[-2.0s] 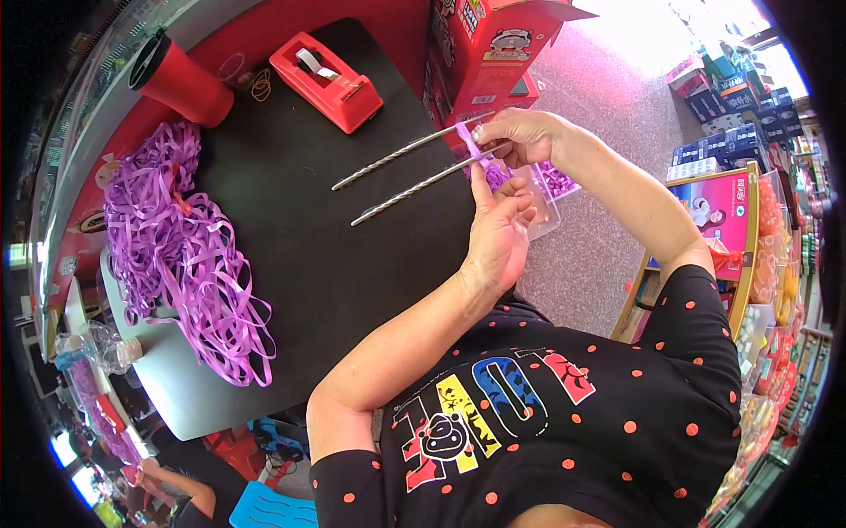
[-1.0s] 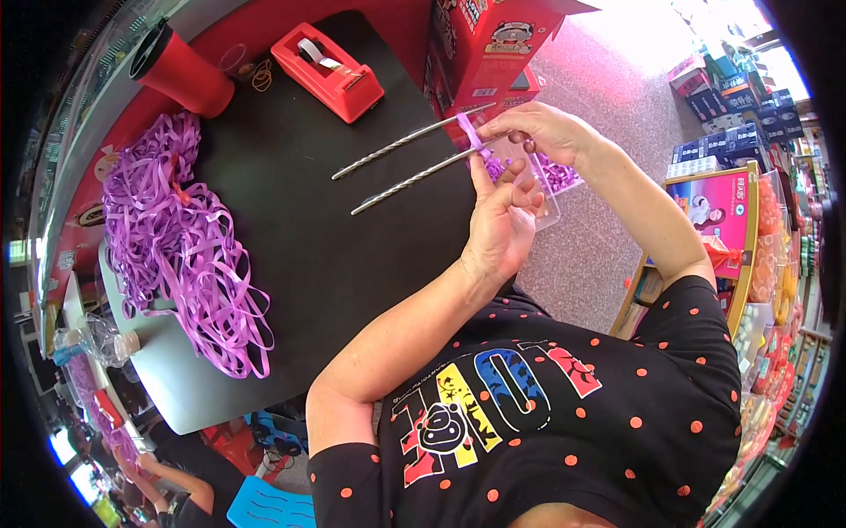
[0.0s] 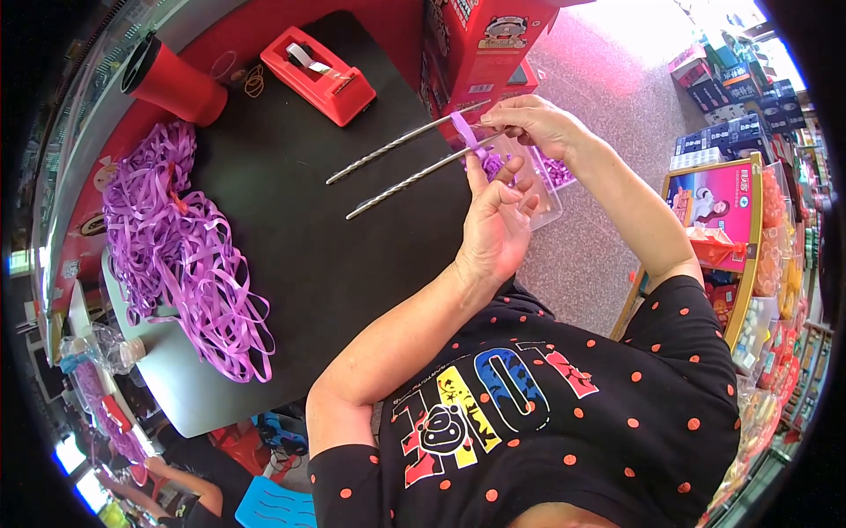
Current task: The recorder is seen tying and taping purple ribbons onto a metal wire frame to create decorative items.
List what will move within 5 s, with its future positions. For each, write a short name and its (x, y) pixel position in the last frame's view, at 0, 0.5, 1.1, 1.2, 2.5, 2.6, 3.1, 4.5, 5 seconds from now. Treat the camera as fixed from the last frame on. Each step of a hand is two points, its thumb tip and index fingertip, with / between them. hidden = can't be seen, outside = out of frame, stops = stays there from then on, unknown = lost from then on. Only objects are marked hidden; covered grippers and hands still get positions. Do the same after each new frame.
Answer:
left hand: (516, 195)/(484, 146) (518, 194)/(484, 144) (516, 196)/(482, 146) (519, 197)/(479, 149) (498, 186)/(486, 136) stops
right hand: (486, 117)/(485, 124) (485, 115)/(469, 126) (463, 134)/(445, 139) (470, 132)/(452, 138) (487, 108)/(470, 123) (486, 108)/(469, 121) (483, 115)/(468, 119) (477, 130)/(469, 127) (473, 130)/(469, 127)

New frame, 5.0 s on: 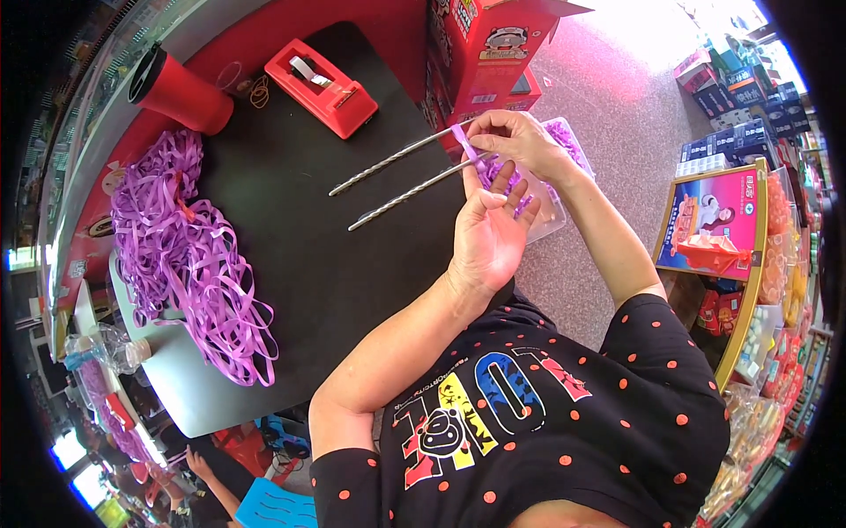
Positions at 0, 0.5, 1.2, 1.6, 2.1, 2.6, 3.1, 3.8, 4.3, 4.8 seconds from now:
right hand: (474, 142)/(470, 138) (473, 138)/(468, 134) (474, 138)/(467, 134) (473, 138)/(469, 139) (481, 137)/(481, 134) (496, 121)/(491, 119) (480, 130)/(484, 137) (467, 152)/(454, 158) (454, 151)/(447, 161) (470, 137)/(456, 127)

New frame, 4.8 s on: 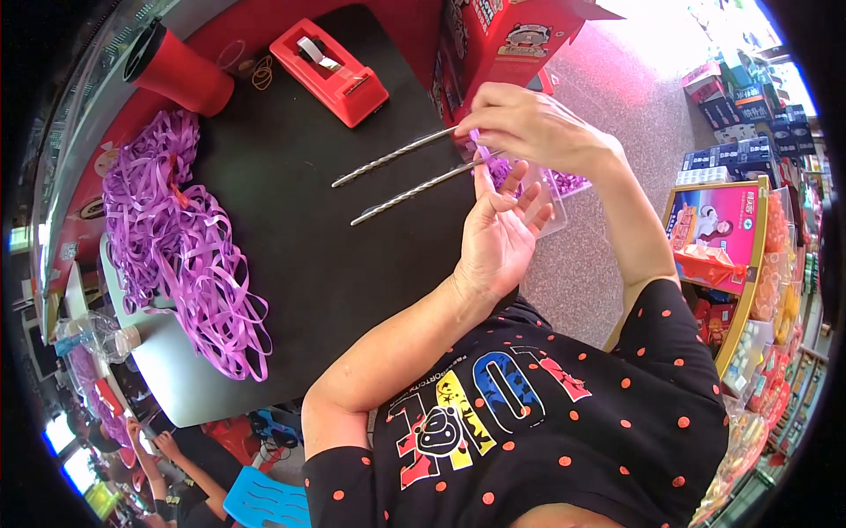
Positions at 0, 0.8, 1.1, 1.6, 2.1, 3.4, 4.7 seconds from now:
right hand: (487, 134)/(472, 123) (477, 142)/(467, 136) (477, 139)/(473, 133) (505, 126)/(494, 135) (483, 137)/(460, 135) (506, 126)/(502, 124) (498, 143)/(489, 139)

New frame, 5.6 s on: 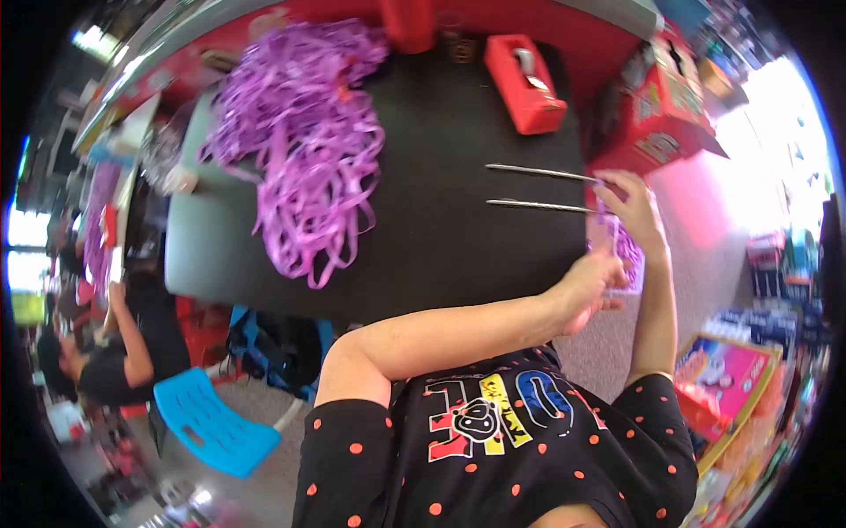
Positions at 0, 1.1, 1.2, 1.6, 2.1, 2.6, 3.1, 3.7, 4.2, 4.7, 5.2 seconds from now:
long purple ribbon strip: hidden hidden (323, 184) (318, 201) (581, 237) (636, 235) (651, 213) (614, 171) (586, 185) (582, 186) (579, 187)
left hand: (620, 275)/(627, 255) (319, 184)/(318, 162) (319, 181)/(320, 168) (303, 182)/(311, 167) (560, 286)/(568, 260) (629, 252)/(636, 262) (663, 204)/(666, 206) (608, 158)/(608, 152) (580, 157)/(582, 146) (586, 178)/(584, 173) (587, 178)/(585, 173)
right hand: (601, 189)/(601, 174) (639, 196)/(636, 188) (629, 206)/(630, 192) (580, 234)/(585, 199) (631, 211)/(619, 196) (689, 245)/(685, 240) (650, 232)/(644, 218) (616, 196)/(609, 193) (587, 192)/(578, 189) (586, 195)/(578, 189) (576, 193)/(574, 185)

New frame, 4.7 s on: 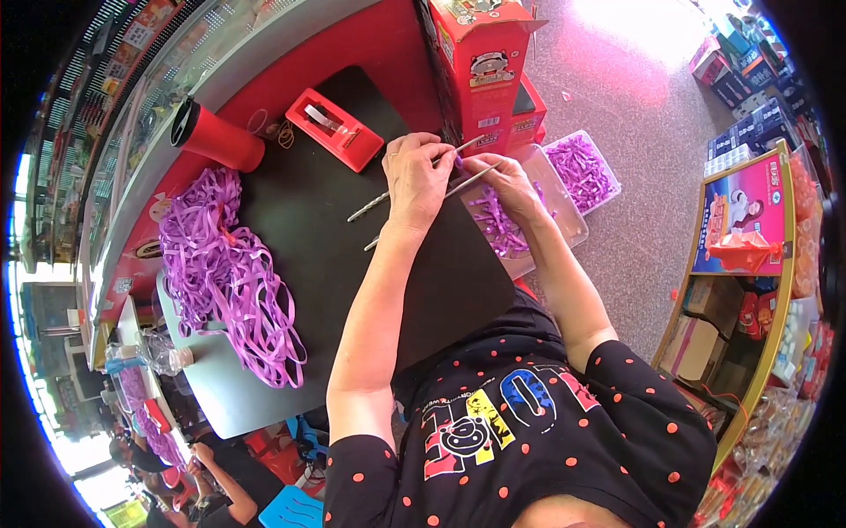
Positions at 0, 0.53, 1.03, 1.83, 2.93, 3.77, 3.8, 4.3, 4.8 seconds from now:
long purple ribbon strip: (459, 162) (460, 164) (476, 186) (481, 182) (476, 178) (476, 196) (476, 196) (492, 220) (503, 239)
right hand: (471, 165)/(462, 165) (466, 168)/(462, 161) (497, 219)/(495, 212) (505, 199)/(503, 197) (489, 204)/(485, 203) (495, 258)/(497, 248) (498, 260)/(495, 248) (529, 300)/(529, 293) (542, 335)/(542, 326)

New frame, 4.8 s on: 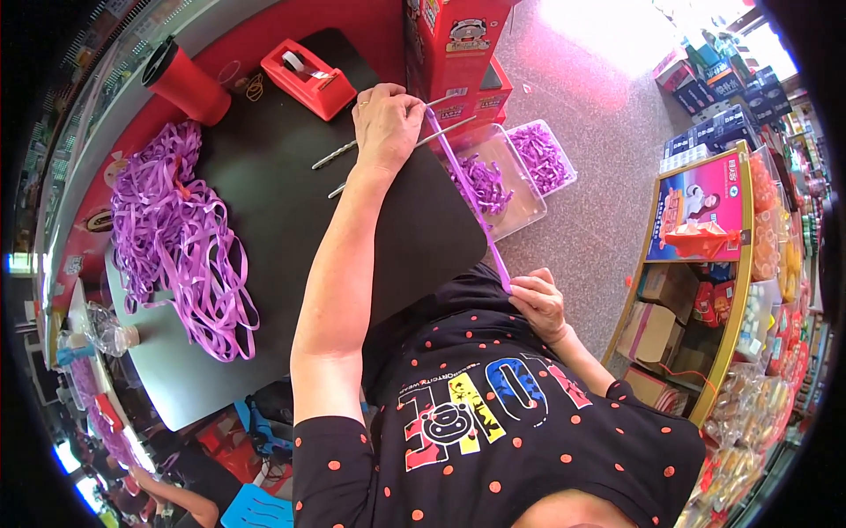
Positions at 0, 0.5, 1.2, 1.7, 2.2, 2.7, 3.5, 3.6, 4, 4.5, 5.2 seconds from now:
long purple ribbon strip: (469, 198) (487, 199) (400, 62) (435, 126) (451, 162) (462, 162) (421, 99) (426, 107) (439, 127) (435, 118) (434, 120)
left hand: (420, 107)/(416, 106) (415, 107)/(413, 105) (422, 117)/(422, 109) (415, 120)/(416, 109) (416, 119)/(418, 109) (418, 119)/(419, 107) (416, 120)/(414, 112) (417, 120)/(415, 113) (417, 119)/(413, 109) (445, 144)/(451, 132) (428, 131)/(464, 119)
right hand: (509, 301)/(509, 290) (548, 294)/(552, 291) outside (391, 48)/(378, 51) (496, 206)/(486, 190) (519, 224)/(512, 195) (431, 32)/(407, 37) (428, 47)/(408, 53) (468, 129)/(447, 126) (470, 130)/(460, 125) (477, 116)/(464, 115)

